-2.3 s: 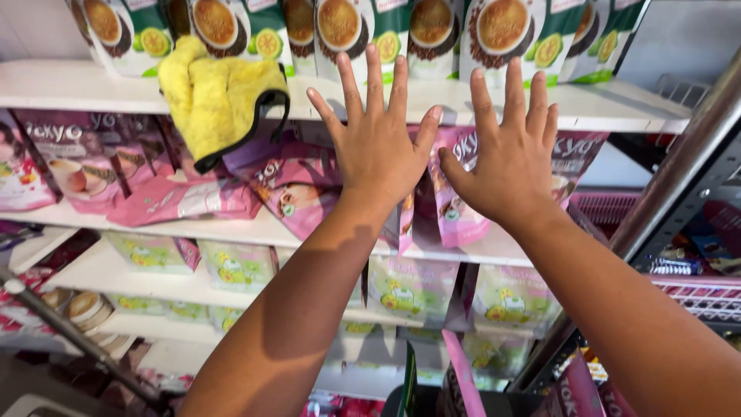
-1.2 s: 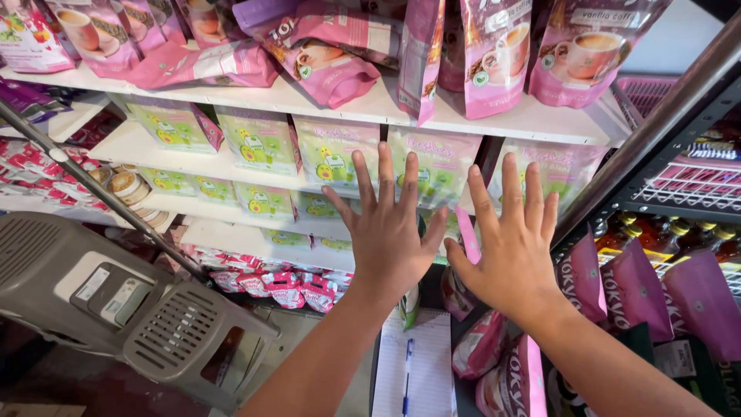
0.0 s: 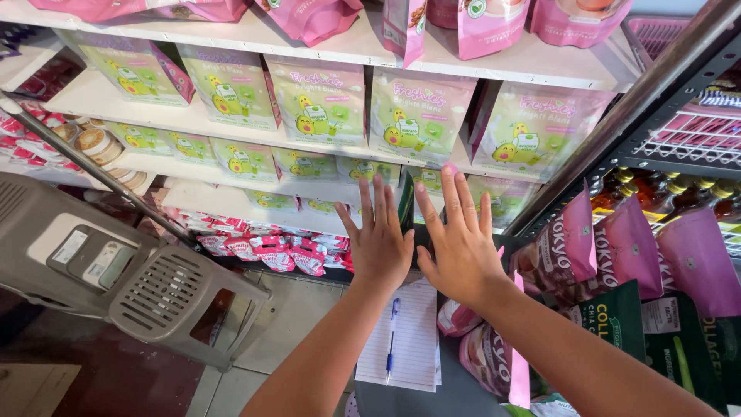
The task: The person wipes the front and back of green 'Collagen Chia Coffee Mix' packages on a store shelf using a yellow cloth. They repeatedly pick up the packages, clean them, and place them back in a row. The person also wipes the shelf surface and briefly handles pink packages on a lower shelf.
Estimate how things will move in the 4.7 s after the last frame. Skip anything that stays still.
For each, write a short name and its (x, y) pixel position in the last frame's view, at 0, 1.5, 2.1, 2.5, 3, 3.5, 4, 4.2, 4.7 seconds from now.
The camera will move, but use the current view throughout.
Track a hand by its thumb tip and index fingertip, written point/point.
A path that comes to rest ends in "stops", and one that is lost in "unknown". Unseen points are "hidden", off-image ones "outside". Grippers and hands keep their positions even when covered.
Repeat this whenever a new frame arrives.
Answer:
green Collagen Chia Coffee Mix pouch: (406, 211) (175, 140) (100, 25) (97, 4) outside outside outside outside outside
left hand: (413, 232)/(385, 186) (237, 129)/(189, 69) (181, 89)/(194, 72) (169, 56)/(186, 54) (150, 32)/(172, 30) outside outside outside outside
right hand: (421, 249)/(422, 185) (278, 120)/(291, 121) (244, 1)/(238, 5) outside (205, 23)/outside outside outside outside outside

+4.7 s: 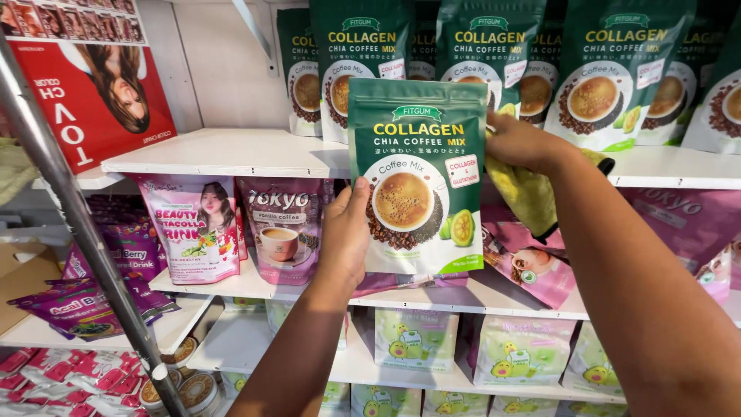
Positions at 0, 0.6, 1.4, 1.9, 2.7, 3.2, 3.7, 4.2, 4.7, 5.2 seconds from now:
green Collagen Chia Coffee Mix pouch: (417, 180) (423, 184) (474, 202) (471, 178) (439, 158) (464, 145) (491, 133) (447, 159) (468, 130) (455, 171)
yellow cloth with black trim: (530, 185) (564, 106) (521, 155) (534, 154) (469, 242) (472, 216) (463, 167) (493, 180) (493, 188) (515, 215)
left hand: (360, 179)/(382, 184) (372, 186)/(393, 187) (422, 202)/(442, 199) (426, 181)/(444, 179) (393, 174)/(431, 174) (411, 196)/(422, 184) (427, 190)/(443, 177) (408, 179)/(425, 169) (433, 174)/(450, 145) (463, 210)/(446, 169)
right hand: (467, 142)/(468, 114) (549, 100)/(590, 48) (524, 198)/(514, 128) (553, 193)/(560, 126) (476, 273)/(437, 248) (480, 246)/(448, 199) (488, 207)/(480, 135) (500, 219)/(530, 153) (450, 203)/(515, 143) (492, 194)/(505, 166)

